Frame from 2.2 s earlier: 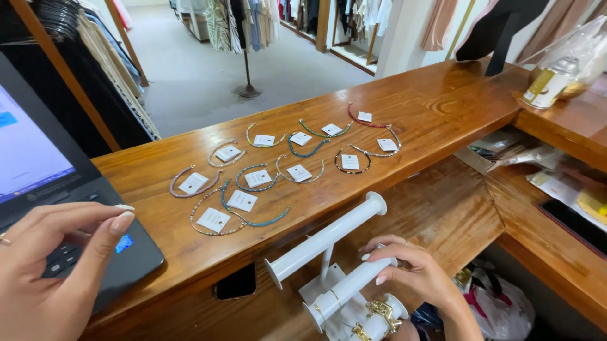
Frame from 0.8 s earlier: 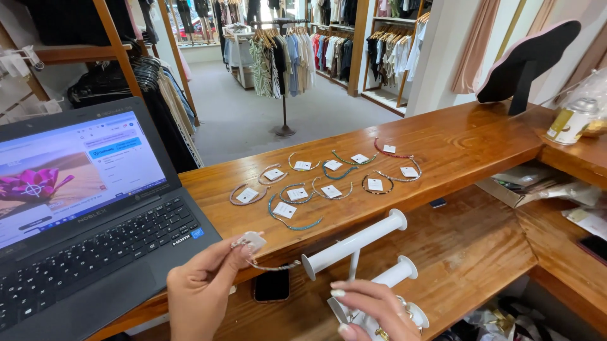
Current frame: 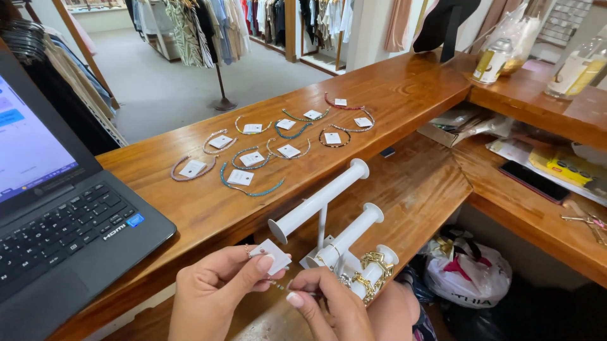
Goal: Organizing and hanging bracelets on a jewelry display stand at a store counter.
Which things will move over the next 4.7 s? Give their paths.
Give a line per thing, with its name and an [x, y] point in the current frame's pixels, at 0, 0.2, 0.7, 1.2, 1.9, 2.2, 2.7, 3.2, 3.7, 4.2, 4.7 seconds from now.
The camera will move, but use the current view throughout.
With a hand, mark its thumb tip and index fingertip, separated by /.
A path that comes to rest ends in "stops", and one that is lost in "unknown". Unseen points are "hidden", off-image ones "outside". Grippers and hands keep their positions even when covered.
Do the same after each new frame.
pale multicolored beaded bracelet with white tag: [271, 262] [279, 268] [277, 269] [298, 281] [309, 291] [323, 306] [329, 312] stops
left hand: [269, 262]/[276, 255] [274, 267]/[280, 259] [268, 265]/[272, 245] [289, 294]/[298, 257] [303, 303]/[305, 274] [318, 319]/[322, 288] [323, 325]/[328, 294] stops
right hand: [291, 293]/[294, 293] [295, 297]/[298, 301] [325, 294]/[321, 291] [335, 284]/[343, 279] [347, 285]/[347, 284] [353, 292]/[351, 292] [362, 296]/[361, 298] [363, 300]/[361, 302] [361, 301]/[358, 300] stops

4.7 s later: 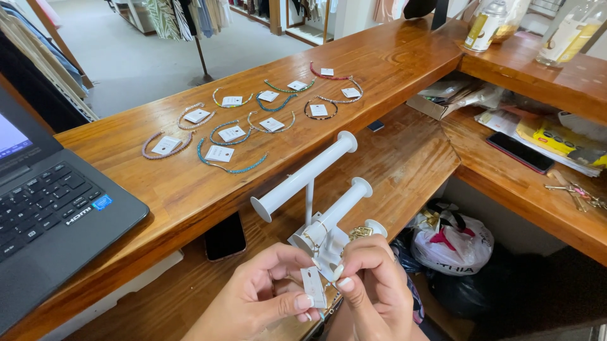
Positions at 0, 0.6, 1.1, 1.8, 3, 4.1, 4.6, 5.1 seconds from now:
pale multicolored beaded bracelet with white tag: [314, 289] [303, 274] [300, 265] [302, 281] [300, 280] [272, 282] [290, 275] [280, 293]
left hand: [310, 301]/[315, 270] [294, 285]/[306, 248] [298, 284]/[299, 234] [311, 287]/[300, 261] [305, 292]/[299, 259] [271, 263]/[270, 256] [277, 266]/[266, 262] [272, 262]/[268, 263]
right hand: [343, 274]/[341, 275] [332, 271]/[327, 275] [319, 266]/[322, 270] [319, 276]/[319, 284] [319, 279]/[325, 250] [282, 273]/[283, 262] [278, 280]/[274, 267] [279, 277]/[283, 279]

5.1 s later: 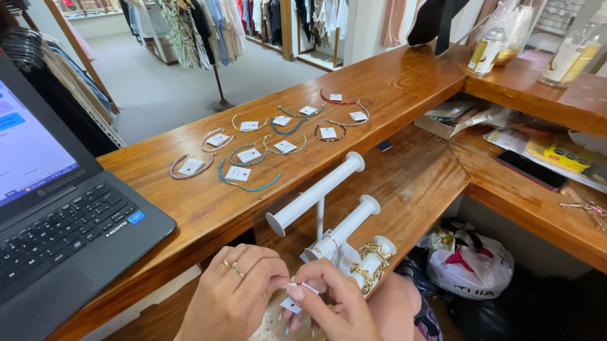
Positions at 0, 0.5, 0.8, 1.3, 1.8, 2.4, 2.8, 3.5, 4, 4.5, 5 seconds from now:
pale multicolored beaded bracelet with white tag: [292, 302] [282, 299] [280, 273] [290, 270] [305, 311] [317, 323] [319, 310] [313, 319] [314, 319] [303, 320] [299, 321]
left hand: [285, 272]/[281, 273] [240, 247]/[247, 249] [219, 238]/[225, 250] [237, 240]/[228, 238] [292, 280]/[307, 273] [319, 302]/[319, 312] [304, 306]/[312, 301] [307, 311]/[300, 317] [309, 316]/[301, 322] [298, 311]/[299, 322] [298, 308]/[298, 321]
right hand: [291, 288]/[295, 291] [280, 293]/[285, 299] [305, 275]/[287, 262] [339, 271]/[326, 258] [330, 293]/[341, 279] [316, 310]/[343, 294] [318, 326]/[366, 314] [310, 332]/[337, 320] [307, 332]/[330, 318] [313, 313]/[306, 305] [317, 313]/[306, 310]

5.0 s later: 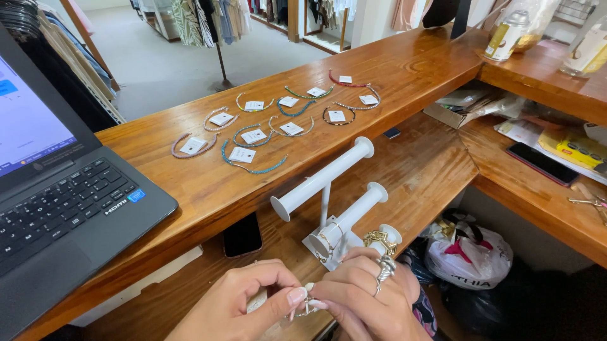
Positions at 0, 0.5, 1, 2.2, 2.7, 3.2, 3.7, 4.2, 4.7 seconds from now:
pale multicolored beaded bracelet with white tag: [303, 307] [306, 303] [307, 300] [309, 296] [308, 297] [305, 294] [305, 291] [305, 289] [310, 281]
left hand: [302, 294]/[301, 306] [303, 289]/[305, 307] [306, 289]/[304, 305] [305, 276]/[308, 304] [307, 281]/[305, 300] [305, 276]/[294, 299] [303, 275]/[288, 299] [301, 273]/[288, 297] [298, 271]/[302, 288]
right hand: [324, 300]/[312, 296] [339, 293]/[316, 290] [330, 284]/[315, 288] [333, 290]/[315, 286] [333, 284]/[316, 287] [321, 286]/[311, 283] [320, 287]/[312, 283] [318, 282]/[307, 276] [328, 274]/[321, 274]

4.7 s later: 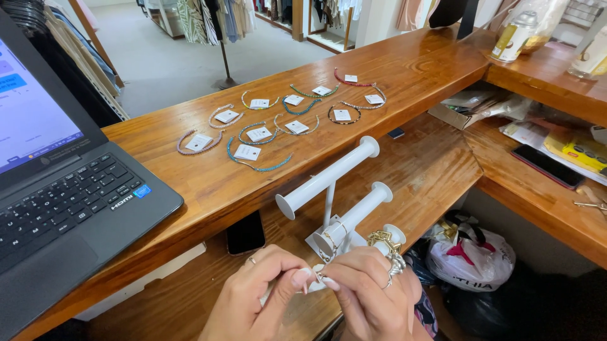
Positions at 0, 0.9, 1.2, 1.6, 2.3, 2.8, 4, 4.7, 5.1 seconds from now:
pale multicolored beaded bracelet with white tag: [313, 281] [315, 292] [318, 281] [316, 281] [309, 284] [309, 285] [315, 283] [310, 264] [299, 267]
left hand: [302, 271]/[305, 288] [300, 262]/[304, 240] [306, 269]/[310, 250] [312, 271]/[316, 264] [307, 266]/[310, 252] [309, 265]/[311, 252] [309, 266]/[307, 243] [281, 243]/[286, 246] [270, 235]/[279, 239]
right hand: [332, 274]/[324, 275] [336, 273]/[330, 274] [334, 277]/[328, 275] [326, 278]/[318, 272] [317, 273]/[306, 276] [318, 273]/[308, 279] [334, 259]/[322, 271] [327, 268]/[338, 252] [309, 298]/[312, 255]

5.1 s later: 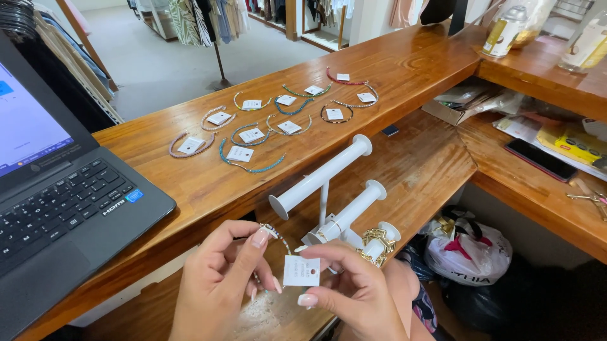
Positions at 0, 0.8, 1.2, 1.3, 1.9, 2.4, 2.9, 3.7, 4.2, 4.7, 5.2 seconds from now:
pale multicolored beaded bracelet with white tag: [291, 268] [301, 277] [297, 275] [295, 278] [308, 284] [301, 280] [297, 283] [289, 277] [305, 257] [307, 249] [300, 237]
left hand: [262, 237]/[271, 240] [292, 258]/[286, 282] [286, 253]/[283, 270] [282, 251]/[280, 261] [297, 279]/[295, 286] [276, 250]/[270, 279] [275, 250]/[277, 280] [255, 239]/[269, 258] [290, 260]/[290, 268] [279, 247]/[289, 264] [281, 244]/[287, 256]
right hand: [302, 299]/[305, 256] [318, 273]/[311, 252] [307, 285]/[309, 257] [304, 291]/[305, 261] [327, 290]/[316, 259] [319, 288]/[313, 258] [315, 294]/[310, 261] [308, 293]/[308, 259] [325, 246]/[300, 226] [329, 238]/[301, 217] [304, 252]/[306, 212]

